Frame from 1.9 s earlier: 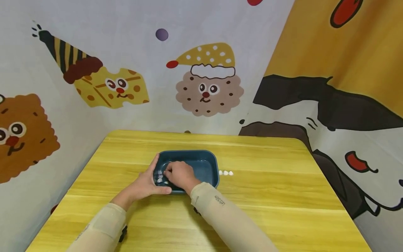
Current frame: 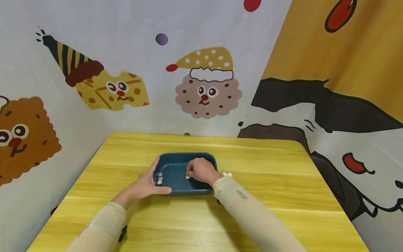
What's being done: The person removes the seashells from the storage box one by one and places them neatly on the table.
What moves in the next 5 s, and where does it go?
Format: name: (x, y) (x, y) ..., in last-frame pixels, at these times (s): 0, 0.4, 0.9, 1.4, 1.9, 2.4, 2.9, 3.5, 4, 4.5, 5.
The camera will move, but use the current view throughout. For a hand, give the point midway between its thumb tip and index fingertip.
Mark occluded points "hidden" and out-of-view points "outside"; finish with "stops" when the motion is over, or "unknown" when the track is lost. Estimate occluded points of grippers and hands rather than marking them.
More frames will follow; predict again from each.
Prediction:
small white seashell: hidden hidden hidden (239, 161) (250, 177) (244, 176) (240, 176) stops
right hand: (187, 175) (189, 175) (194, 170) (239, 160) (251, 177) (244, 176) (240, 174) (193, 168) (182, 181) stops

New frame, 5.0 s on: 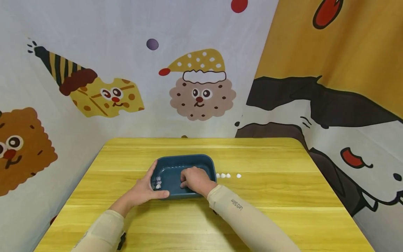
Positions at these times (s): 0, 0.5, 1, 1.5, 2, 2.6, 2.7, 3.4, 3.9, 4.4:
small white seashell: (183, 184) (181, 184) (182, 185) (181, 185) (181, 185) (179, 186) (178, 186) (181, 188) (208, 161) (252, 177)
right hand: (181, 186) (180, 186) (180, 187) (181, 188) (181, 188) (178, 189) (178, 189) (180, 190) (209, 164) (252, 177)

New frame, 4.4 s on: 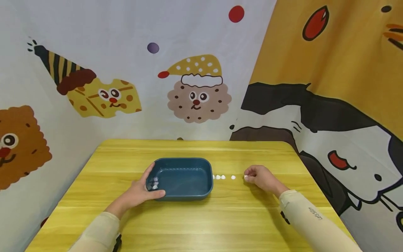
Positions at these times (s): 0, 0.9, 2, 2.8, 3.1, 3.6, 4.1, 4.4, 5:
small white seashell: (246, 178) (237, 177) stops
small white seashell: (155, 187) (155, 187) (155, 187) hidden hidden (164, 183) (166, 184) stops
right hand: (246, 178) (238, 178) (161, 185) (164, 194) (164, 190) (163, 183) stops

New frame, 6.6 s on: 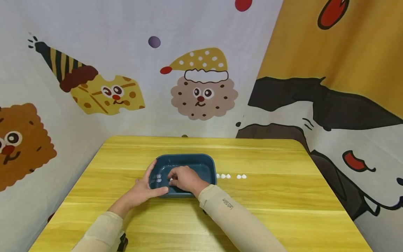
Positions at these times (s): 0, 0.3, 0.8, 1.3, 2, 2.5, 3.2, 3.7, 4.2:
dark teal storage box: (183, 175) (183, 176) (183, 176) (182, 176) (183, 176) (183, 176) (183, 176) (173, 175) (169, 175)
small white seashell: (171, 180) (171, 180) (171, 179) (186, 162) (247, 170) (251, 176) stops
left hand: (161, 174) (161, 174) (161, 175) (161, 175) (161, 174) (161, 174) (161, 175) (152, 176) (147, 176)
right hand: (169, 182) (169, 183) (169, 182) (185, 164) (247, 172) (250, 179) (249, 179) (242, 160) (151, 172)

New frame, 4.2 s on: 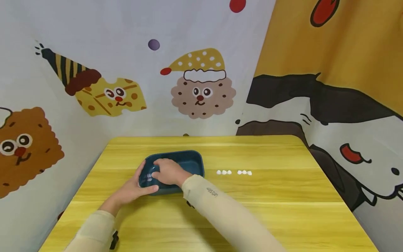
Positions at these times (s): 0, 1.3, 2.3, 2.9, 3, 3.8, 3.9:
small pale purple seashell: (149, 179) (153, 181) (222, 178) (223, 181) (225, 182) (219, 187) (219, 187)
right hand: (154, 170) (152, 189) (225, 181) (228, 184) (229, 184) (220, 188) (220, 188)

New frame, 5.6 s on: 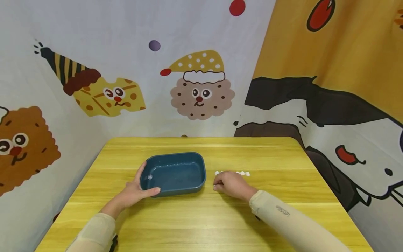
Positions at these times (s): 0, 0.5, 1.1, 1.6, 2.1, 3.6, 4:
small purple seashell: (150, 177) (150, 177) (150, 177) (150, 177) (150, 177) (155, 172) (173, 170)
right hand: (215, 189) (212, 185) (188, 171) (170, 166) (166, 167) (156, 178) (174, 173)

